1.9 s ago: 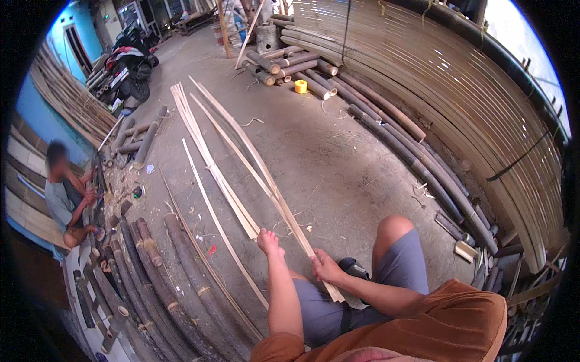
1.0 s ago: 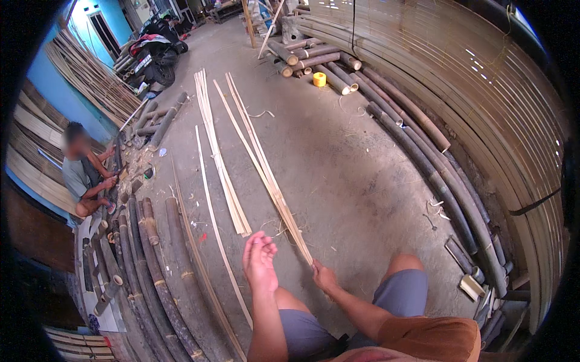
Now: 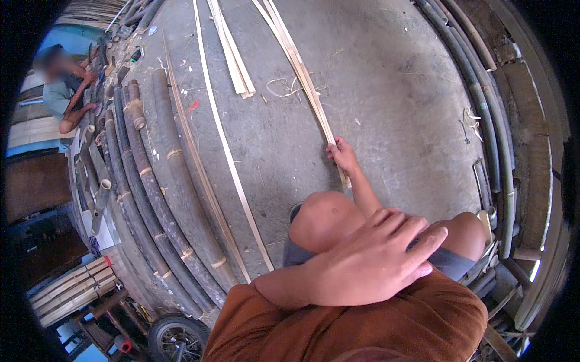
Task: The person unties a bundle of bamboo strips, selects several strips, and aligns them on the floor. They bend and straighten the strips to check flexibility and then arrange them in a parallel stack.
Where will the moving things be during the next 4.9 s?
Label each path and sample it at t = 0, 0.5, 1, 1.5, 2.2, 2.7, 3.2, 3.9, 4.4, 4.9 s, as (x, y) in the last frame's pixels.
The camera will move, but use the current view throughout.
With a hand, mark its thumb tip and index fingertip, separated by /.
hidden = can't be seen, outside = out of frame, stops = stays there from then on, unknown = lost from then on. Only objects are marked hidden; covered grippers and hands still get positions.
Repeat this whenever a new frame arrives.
small bunch of loose bamboo strips: (304, 77) (306, 54) (296, 57) (299, 69) (289, 67) (298, 70) (301, 78) (297, 77) (293, 75) (288, 76)
tangled loop of bamboo twine: (283, 87) (283, 87) (203, 191) (215, 207) stops
left hand: (428, 270)/(444, 229) (295, 108)/(285, 94) (213, 202)/(209, 205) (286, 161)/(277, 154) (319, 154)/(309, 146) (322, 157)/(317, 145) (320, 160)/(318, 158) (322, 165)/(317, 148) (320, 165)/(314, 148) (301, 157)/(296, 148)
right hand: (330, 144)/(328, 140) (341, 151)/(342, 150) (328, 157)/(330, 157) (336, 150)/(339, 144) (329, 160)/(329, 157) (333, 159)/(333, 150) (334, 161)/(337, 151) (336, 157)/(337, 148) (323, 154)/(325, 143) (318, 163)/(322, 153)

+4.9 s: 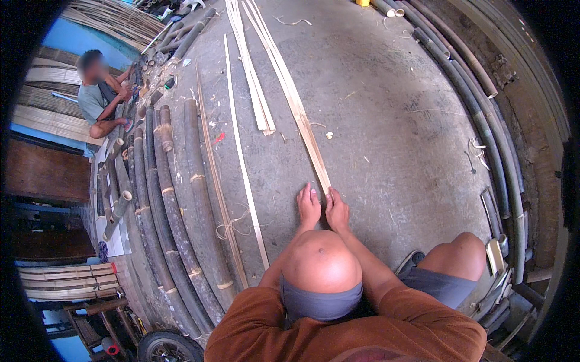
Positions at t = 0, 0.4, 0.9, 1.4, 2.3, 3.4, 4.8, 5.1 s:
small bunch of loose bamboo strips: (298, 110) (296, 110) (231, 118) (205, 171) (205, 141) stops
large bundle of pale bamboo strips: (245, 57) (245, 57) (245, 57) (245, 57) (245, 57) (271, 95) (300, 133) (303, 137)
bamboo twine tie: (245, 57) (245, 57) (245, 57) (245, 57) (245, 57) (269, 96) (299, 135) (300, 139)
left hand: (313, 192)/(309, 183) (310, 186)/(305, 180) (243, 142)/(251, 147) (237, 262)/(240, 265) (255, 227)/(242, 221) (328, 222)/(316, 211) (298, 136)/(298, 133) (299, 138)/(299, 135)
right hand: (329, 197)/(332, 188) (326, 205)/(337, 193) (294, 199)/(295, 191) (324, 174)/(322, 179) (314, 177)/(317, 176) (313, 158)/(299, 172) (342, 223)/(336, 226) (342, 224)/(336, 228)

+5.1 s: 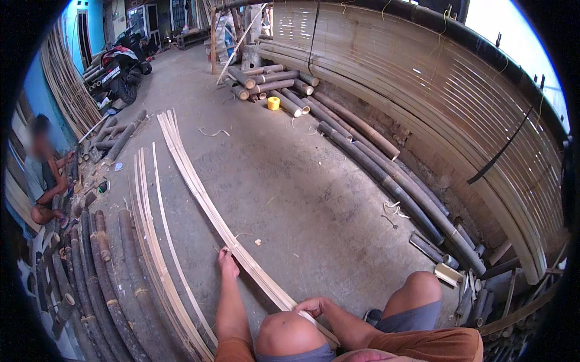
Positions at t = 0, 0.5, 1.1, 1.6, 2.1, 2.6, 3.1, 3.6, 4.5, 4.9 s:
large bundle of pale bamboo strips: (234, 246) (230, 246) (233, 244) (229, 252) (236, 241) (223, 241) (237, 254) (240, 246) (241, 224) (245, 228)
bamboo twine tie: (231, 248) (228, 248) (230, 245) (230, 254) (237, 253) (244, 271) (239, 262) (234, 254) outside hidden
single pale bamboo strip: hidden hidden hidden hidden hidden (201, 232) (213, 227) (217, 224) (225, 212) (232, 223)
left hand: (230, 248)/(230, 245) (220, 251)/(219, 247) (232, 254)/(226, 241) (227, 261)/(226, 262) (253, 261)/(250, 262) (250, 270)/(248, 271) (242, 285)/(237, 283) (235, 253)/(234, 252) outside (232, 317)/(223, 314)
right hand: (292, 314)/(287, 319) (292, 314)/(287, 319) (294, 317)/(289, 320) (289, 319)/(284, 323) (282, 322)/(280, 324) (266, 308)/(263, 312) (263, 288)/(261, 295) (265, 296)/(275, 285) (270, 267)/(279, 262) (284, 272)/(288, 268)

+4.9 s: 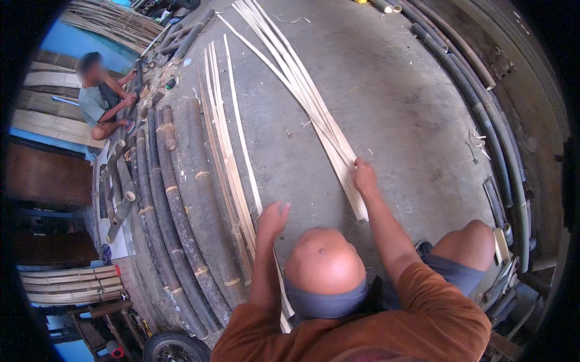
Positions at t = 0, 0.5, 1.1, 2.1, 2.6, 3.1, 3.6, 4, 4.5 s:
single pale bamboo strip: (306, 107) (298, 118) (280, 119) (285, 125) stops
single pale bamboo strip: hidden hidden (308, 115) (290, 123) stops
single pale bamboo strip: hidden hidden hidden hidden (312, 123) (297, 121) (296, 122) (287, 119) (301, 122)
left hand: (287, 206)/(280, 202) (312, 160)/(315, 160) (305, 170)/(301, 164) (308, 172)/(305, 162) (318, 177)/(308, 164) (314, 177)/(309, 165) (311, 174)/(306, 163) (306, 173)/(304, 161) (312, 168)/(305, 159)
right hand: (353, 168)/(358, 165) (334, 176)/(338, 177) (338, 187)/(344, 178) (329, 205)/(332, 195) (341, 192)/(345, 184) (335, 200)/(337, 191) (329, 192)/(329, 181) (322, 204)/(323, 194) (336, 197)/(337, 188)

